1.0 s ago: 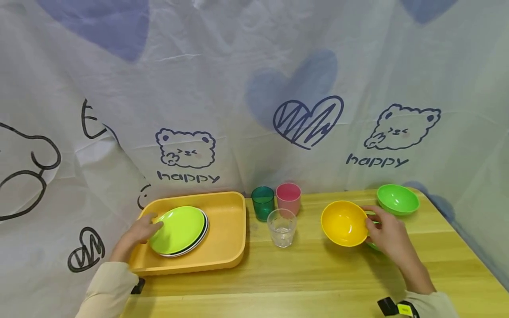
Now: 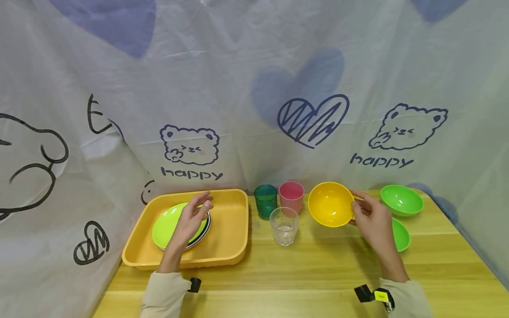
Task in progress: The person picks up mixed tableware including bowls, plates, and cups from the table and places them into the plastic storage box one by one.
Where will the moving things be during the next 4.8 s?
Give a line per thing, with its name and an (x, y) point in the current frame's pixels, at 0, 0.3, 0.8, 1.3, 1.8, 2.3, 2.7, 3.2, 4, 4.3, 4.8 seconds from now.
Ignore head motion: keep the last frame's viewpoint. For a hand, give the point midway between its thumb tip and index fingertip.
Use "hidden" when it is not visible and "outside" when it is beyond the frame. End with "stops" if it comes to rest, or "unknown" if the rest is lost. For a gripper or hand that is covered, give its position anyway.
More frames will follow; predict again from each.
yellow bowl: (332, 205) (328, 201) (325, 200) (315, 203) (303, 209) (295, 216) (289, 220) (289, 219) (259, 211) (236, 206) (224, 208)
left hand: (211, 196) (222, 193) (236, 191) (247, 194) (261, 200) (271, 203) (274, 204) (274, 205) (244, 200) (225, 197) (213, 196)
right hand: (344, 194) (342, 192) (340, 192) (330, 196) (318, 200) (310, 203) (303, 205) (303, 205) (316, 206) (337, 208) (356, 218)

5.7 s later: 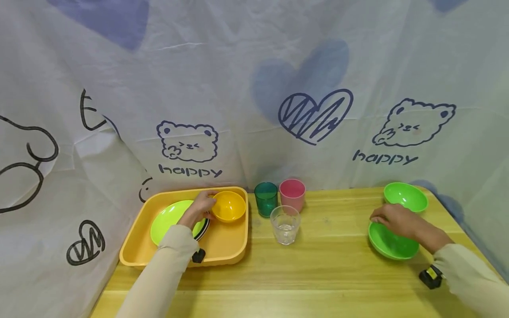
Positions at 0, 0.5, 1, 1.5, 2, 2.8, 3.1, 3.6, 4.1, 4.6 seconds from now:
green bowl: (393, 241) (391, 244) (387, 240) (394, 231) (389, 222) (369, 201) (361, 200) (351, 203) (336, 210) (318, 213)
left hand: (218, 195) (217, 199) (214, 195) (210, 192) (213, 189) (229, 186) (233, 186) (245, 190) (255, 194) (269, 200)
right hand: (363, 218) (370, 223) (380, 217) (399, 211) (400, 208) (383, 191) (377, 190) (366, 192) (350, 195) (332, 199)

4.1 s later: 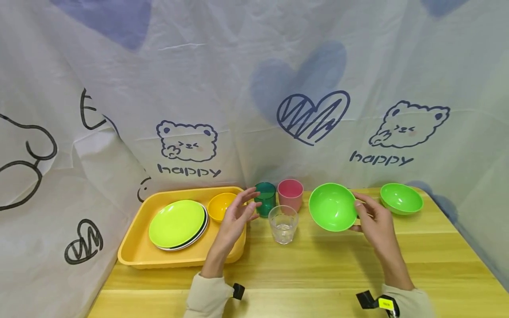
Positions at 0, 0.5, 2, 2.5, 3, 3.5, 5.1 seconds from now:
green bowl: (333, 208) (316, 212) (294, 228) (269, 214) (239, 198) (226, 192) (223, 203)
left hand: (254, 194) (267, 199) (277, 207) (255, 196) (228, 183) (214, 179) (214, 192)
right hand: (347, 195) (329, 199) (304, 210) (313, 206) (342, 200) (380, 190) unknown

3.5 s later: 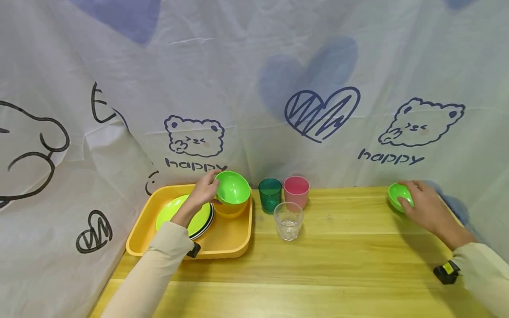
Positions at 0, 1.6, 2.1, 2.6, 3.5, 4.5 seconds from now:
green bowl: (232, 188) (229, 197) (230, 197) (230, 199) (233, 196) (233, 196)
green bowl: (402, 197) hidden (413, 201) (418, 201) (429, 201) (445, 194)
left hand: (221, 175) (220, 188) (220, 193) (219, 188) (210, 182) (203, 178)

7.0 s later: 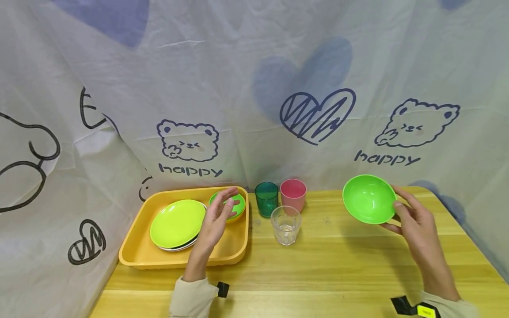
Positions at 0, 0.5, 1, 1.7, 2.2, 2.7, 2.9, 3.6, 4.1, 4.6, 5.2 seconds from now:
green bowl: (370, 199) (353, 202) (343, 206) (318, 217) (306, 224) (295, 231) (294, 231) (283, 231) (240, 200) (229, 200) (227, 201)
left hand: (234, 192) (244, 195) (256, 199) (267, 205) (273, 208) (279, 211) (279, 211) (265, 209) (225, 187) (217, 186) (213, 190)
right hand: (382, 191) (366, 193) (357, 195) (330, 203) (317, 208) (306, 214) (305, 214) (298, 215) (297, 220) (297, 223) (287, 221)

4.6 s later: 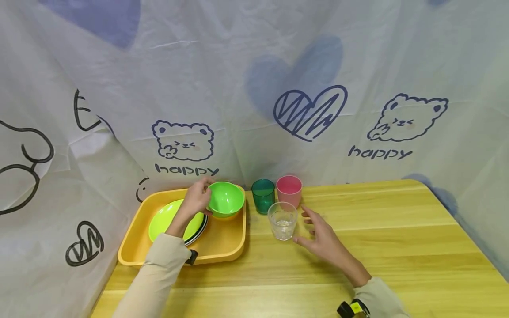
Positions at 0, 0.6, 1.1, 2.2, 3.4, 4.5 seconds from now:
clear plastic cup: (282, 221) (282, 221) (282, 221) (291, 214) (299, 193) (287, 199)
left hand: (214, 185) (210, 189) (211, 195) (213, 187) (229, 183) (263, 194)
right hand: (294, 219) (284, 218) (283, 216) (293, 209) (302, 190) (293, 194)

